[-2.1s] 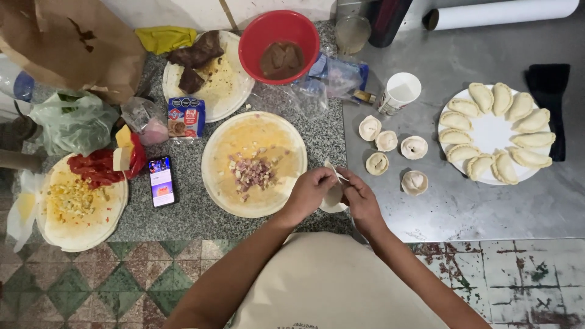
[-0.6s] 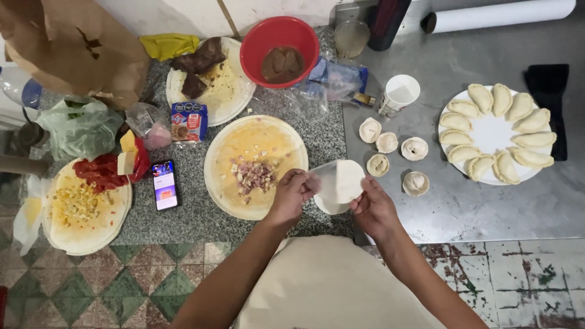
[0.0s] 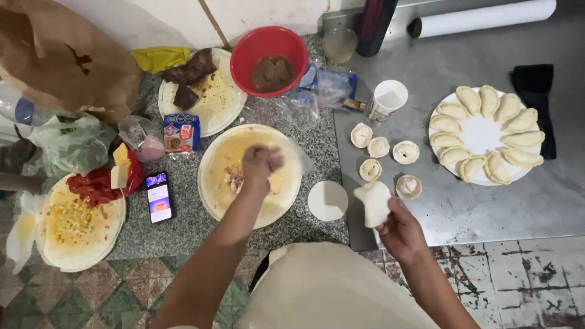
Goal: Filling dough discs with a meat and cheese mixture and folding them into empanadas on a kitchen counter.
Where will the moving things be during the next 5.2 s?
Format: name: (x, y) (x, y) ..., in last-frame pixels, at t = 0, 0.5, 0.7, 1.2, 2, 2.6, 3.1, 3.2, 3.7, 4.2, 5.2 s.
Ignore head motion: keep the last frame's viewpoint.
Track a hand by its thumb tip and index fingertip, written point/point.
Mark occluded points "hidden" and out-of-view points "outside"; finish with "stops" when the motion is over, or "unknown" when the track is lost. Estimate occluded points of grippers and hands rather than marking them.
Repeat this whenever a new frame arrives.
white dough disc: (374, 203) (403, 221) (396, 218) (265, 207) (185, 215) (190, 191) (199, 188) (191, 189) (184, 190) (194, 195) (198, 195)
clear plastic separator film: (294, 160) (301, 102) stops
portion of diced ham and cheese: hidden hidden hidden hidden hidden (236, 173) (197, 184) (191, 187) (184, 189) (193, 193) (198, 195)
left hand: (266, 149)/(265, 147) (314, 138)/(313, 116) (318, 161)/(329, 153) (265, 199)/(278, 191) (160, 207)/(183, 206) (167, 181)/(190, 181) (181, 175)/(203, 168) (173, 174)/(198, 166) (164, 175)/(191, 165) (172, 185)/(198, 177) (178, 180)/(205, 173)
right hand: (391, 201)/(386, 194) (419, 226)/(412, 210) (404, 222)/(404, 204) (275, 195)/(273, 181) (244, 198)/(242, 171) (233, 180)/(235, 169) (210, 182)/(202, 168) (218, 181)/(212, 164) (238, 188)/(237, 181) (237, 194)/(231, 184) (211, 182)/(218, 182)

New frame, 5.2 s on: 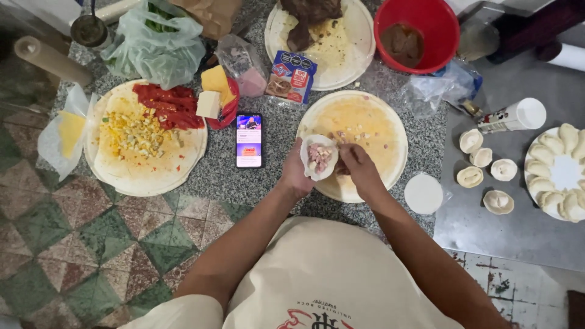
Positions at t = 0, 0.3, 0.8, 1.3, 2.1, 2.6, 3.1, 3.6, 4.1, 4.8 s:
white dough disc: (319, 157) (326, 160) (340, 156) (349, 149) (348, 155) (351, 157) (356, 159) stops
portion of diced ham and cheese: (319, 157) (326, 160) (339, 155) hidden hidden hidden hidden hidden hidden hidden
left hand: (303, 135)/(330, 136) (314, 136)/(335, 143) (334, 139)/(327, 136) (345, 149)/(354, 135) (340, 149)/(352, 140) (348, 147)/(359, 142) (358, 149)/(360, 150) (359, 151)/(358, 143) (355, 156)/(356, 150) (349, 149)/(350, 147)
right hand: (344, 149)/(340, 149) (344, 152)/(342, 154) (357, 154)/(355, 157) (349, 152)/(356, 153) (361, 155)/(363, 153) (364, 153)/(360, 152) (368, 158)/(367, 159) (370, 157)/(368, 153) stops

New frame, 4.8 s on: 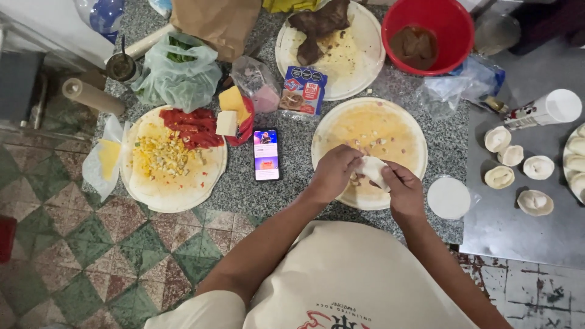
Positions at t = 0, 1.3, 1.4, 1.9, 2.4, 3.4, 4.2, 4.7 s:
white dough disc: (373, 170) (372, 181) (371, 182) (369, 184) (369, 182) (370, 173) (375, 169) (379, 178)
left hand: (362, 159)/(362, 156) (363, 170)/(362, 167) (364, 172)/(363, 170) (367, 172)/(370, 167) (367, 174)/(377, 156) (371, 176)/(367, 159) (365, 162)/(362, 157) (383, 169)/(380, 162)
right hand: (384, 167)/(381, 161) (381, 177)/(378, 171) (377, 176)/(376, 170) (377, 172)/(375, 168) (379, 172)/(376, 172) (383, 166)/(382, 160) (391, 169)/(392, 160) (389, 178)/(390, 169)

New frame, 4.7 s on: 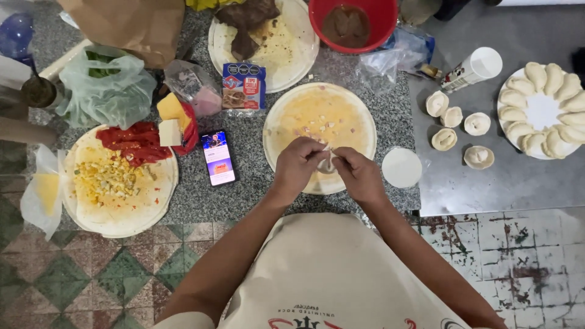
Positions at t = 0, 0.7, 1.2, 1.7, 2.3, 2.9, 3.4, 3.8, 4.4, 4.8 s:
white dough disc: (326, 161) (361, 167) (398, 161) (426, 169) (450, 170) (459, 168) (455, 167) (464, 170) stops
white dough disc: (401, 167) (401, 167) (401, 167) (401, 167) (401, 167) (401, 167) (401, 167) (401, 167) (403, 169) (415, 182)
clear plastic separator film: hidden hidden hidden hidden hidden hidden hidden hidden (408, 169) (421, 185)
left hand: (328, 151)/(325, 145) (359, 167)/(358, 157) (390, 155)/(388, 153) (426, 159)/(429, 154) (451, 159)/(451, 153) (456, 160)/(452, 145) (399, 184)/(412, 170) (398, 182)/(403, 176) (410, 164)/(407, 153) (437, 161)/(437, 159)
right hand: (336, 159)/(336, 150) (364, 163)/(364, 160) (408, 160)/(409, 153) (433, 167)/(431, 160) (449, 174)/(452, 161) (460, 171)/(458, 161) (466, 170)/(465, 162) (431, 178)/(431, 169) (437, 174)/(438, 173) (434, 164)/(417, 162)

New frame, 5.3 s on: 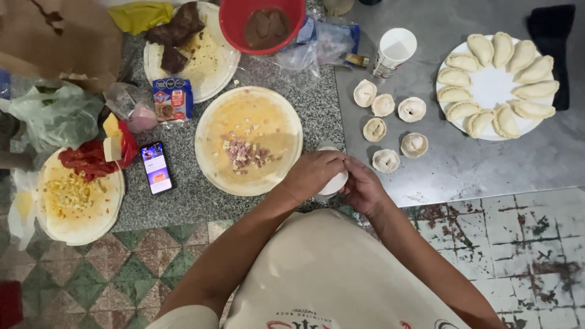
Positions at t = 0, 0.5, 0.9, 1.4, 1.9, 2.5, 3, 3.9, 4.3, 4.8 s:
white dough disc: (333, 180) (342, 174) (344, 150) (346, 155) (356, 143) (371, 133) (417, 156) (196, 176) (126, 201) (93, 208)
clear plastic separator film: (330, 180) (337, 175) (339, 148) (338, 157) (344, 152) (333, 137) (297, 51) (292, 67) stops
left hand: (346, 169)/(344, 172) (349, 164)/(347, 161) (342, 154)/(342, 152) (341, 154)/(347, 152) (347, 148)/(350, 148) (314, 133)/(313, 134) (306, 73)/(306, 69) (229, 169)/(248, 165) (165, 199)/(181, 192) (144, 199)/(157, 195)
right hand: (345, 162)/(335, 157) (354, 157)/(340, 160) (350, 154)/(336, 146) (338, 163)/(337, 147) (354, 151)/(349, 142) (383, 147)/(381, 144) (435, 169)/(431, 161) (258, 168)/(254, 151) (212, 174)/(210, 167) (215, 153)/(210, 144)

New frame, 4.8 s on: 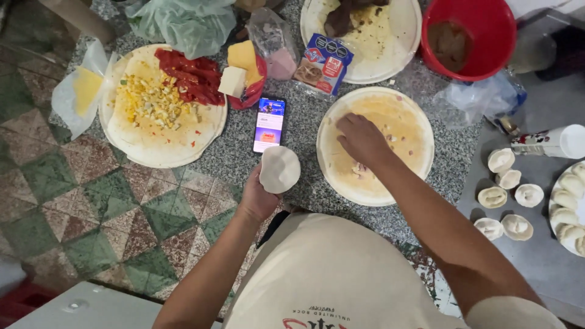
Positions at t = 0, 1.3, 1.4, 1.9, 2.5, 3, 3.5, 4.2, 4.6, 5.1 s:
white dough disc: (279, 169) (301, 164) (301, 164) (302, 165) (311, 162) (327, 156) (348, 153) (354, 149) (330, 153) (338, 157)
portion of diced ham and cheese: hidden hidden hidden hidden hidden (369, 145) (357, 146) (354, 147) (331, 151) (340, 154)
left hand: (264, 158)/(277, 159) (289, 151)/(302, 151) (288, 151)/(301, 152) (286, 153)/(299, 156) (296, 146)/(311, 146) (312, 140)/(323, 139) (338, 142)/(355, 146) (341, 133)/(361, 136) (319, 137)/(339, 138) (329, 143)/(343, 146)
right hand: (338, 140)/(337, 128) (354, 156)/(355, 148) (363, 156)/(360, 153) (378, 175)/(389, 161) (387, 166)/(391, 131) (371, 171)/(367, 160) (359, 154)/(354, 135) (417, 150)/(415, 140) (381, 180)/(381, 157) (373, 168)/(376, 160)

